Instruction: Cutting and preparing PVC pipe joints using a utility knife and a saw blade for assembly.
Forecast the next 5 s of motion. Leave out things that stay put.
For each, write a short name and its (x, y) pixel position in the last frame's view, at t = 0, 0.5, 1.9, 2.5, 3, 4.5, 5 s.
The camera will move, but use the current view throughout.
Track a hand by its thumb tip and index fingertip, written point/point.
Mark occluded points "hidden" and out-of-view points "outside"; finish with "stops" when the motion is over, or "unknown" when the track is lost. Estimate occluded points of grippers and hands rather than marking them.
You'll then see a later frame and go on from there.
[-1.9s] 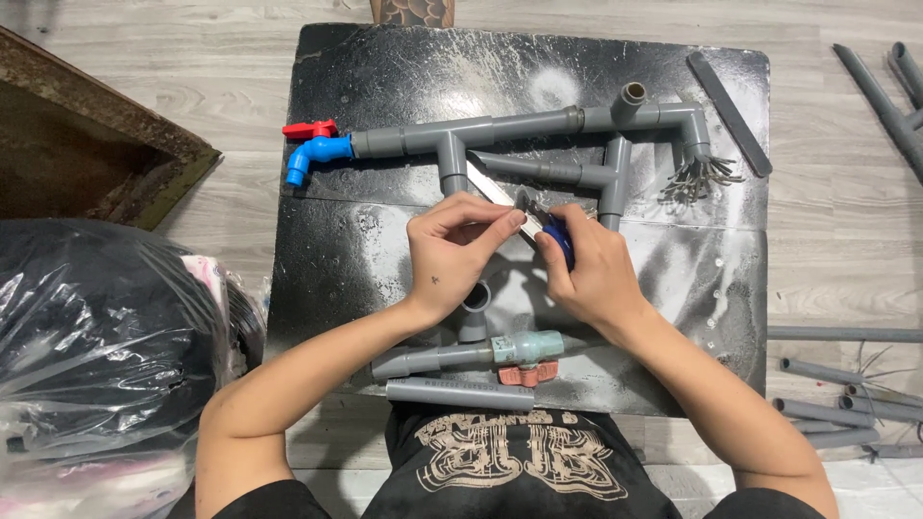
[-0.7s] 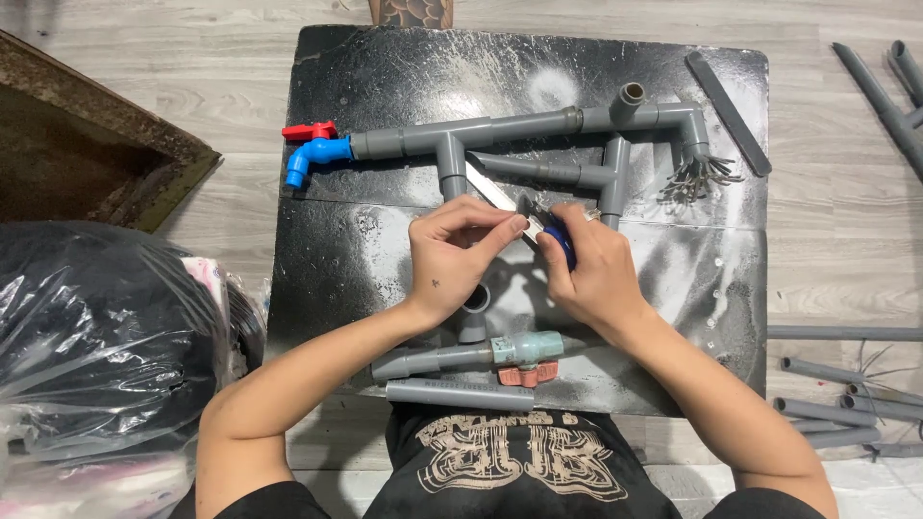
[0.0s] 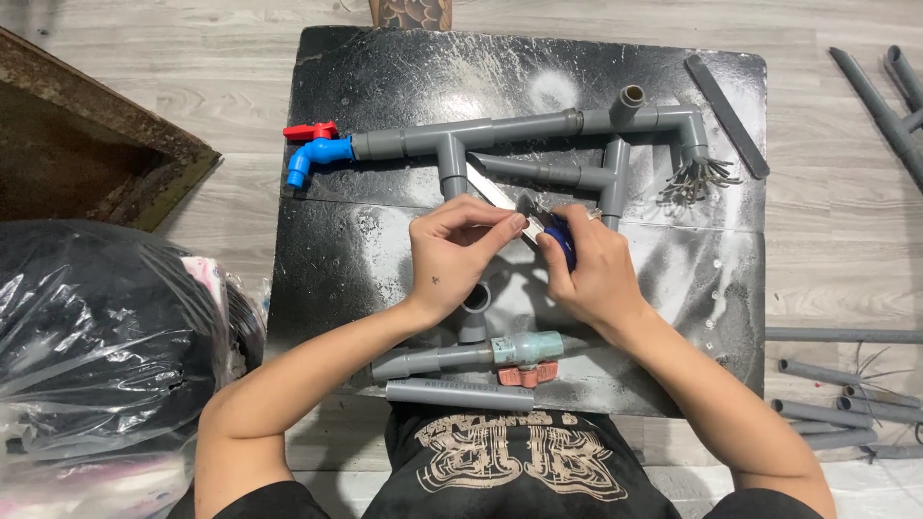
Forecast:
blue-handled cutting pliers: (552, 229) (549, 229) (535, 234) stops
small gray PVC piece: (524, 206) (519, 207) (504, 205) stops
right hand: (539, 235)/(550, 217) (536, 239)/(552, 217) (526, 249)/(537, 214) stops

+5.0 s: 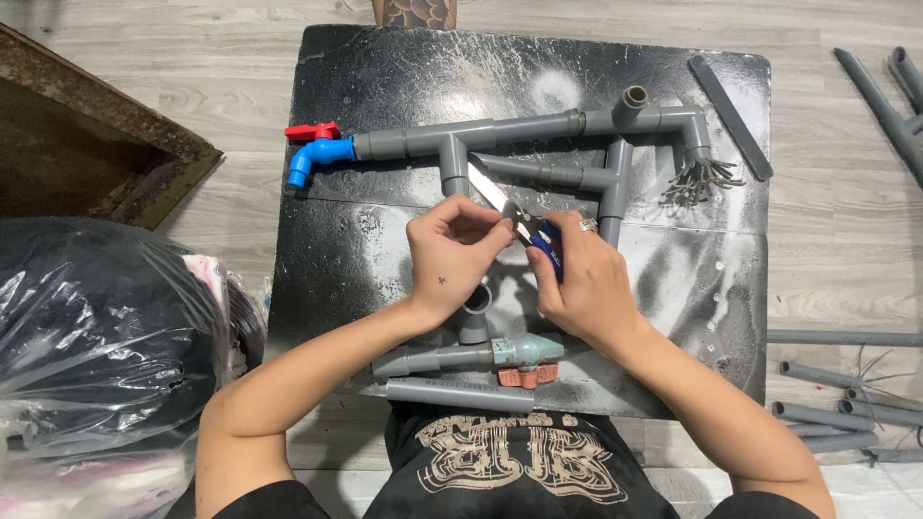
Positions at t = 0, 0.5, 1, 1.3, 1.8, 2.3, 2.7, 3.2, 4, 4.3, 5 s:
blue-handled cutting pliers: (538, 235) (542, 236) (540, 240) (540, 240) (558, 232) (568, 225) (561, 227) (544, 238) stops
right hand: (530, 249)/(546, 221) (532, 247)/(545, 222) (534, 250)/(545, 225) (533, 250)/(544, 225) (548, 242)/(550, 225) (554, 233)/(567, 208) (553, 240)/(561, 212) (543, 251)/(534, 235) stops

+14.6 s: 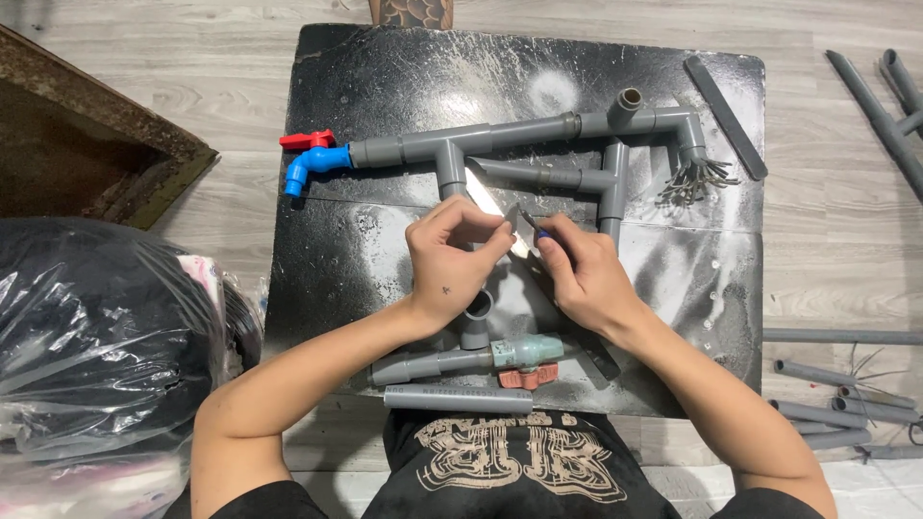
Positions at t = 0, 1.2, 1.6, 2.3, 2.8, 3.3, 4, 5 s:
blue-handled cutting pliers: (542, 235) (563, 221) (560, 223) (550, 230) (554, 231) (568, 224) (571, 219) (543, 242)
small gray PVC piece: (512, 216) (509, 211) (511, 211) (514, 209) (512, 207) (520, 204) (509, 208) (499, 198)
left hand: (508, 224)/(504, 224) (510, 220)/(500, 218) (527, 231)/(506, 215) (525, 223)/(515, 204) (524, 228)/(507, 195) (515, 216)/(516, 193) (508, 212)/(518, 193) (492, 198)/(485, 189)
right hand: (544, 237)/(530, 244) (559, 228)/(553, 214) (556, 227)/(548, 217) (551, 237)/(534, 227) (556, 239)/(537, 228) (569, 230)/(547, 216) (581, 220)/(549, 218) (545, 247)/(527, 240)

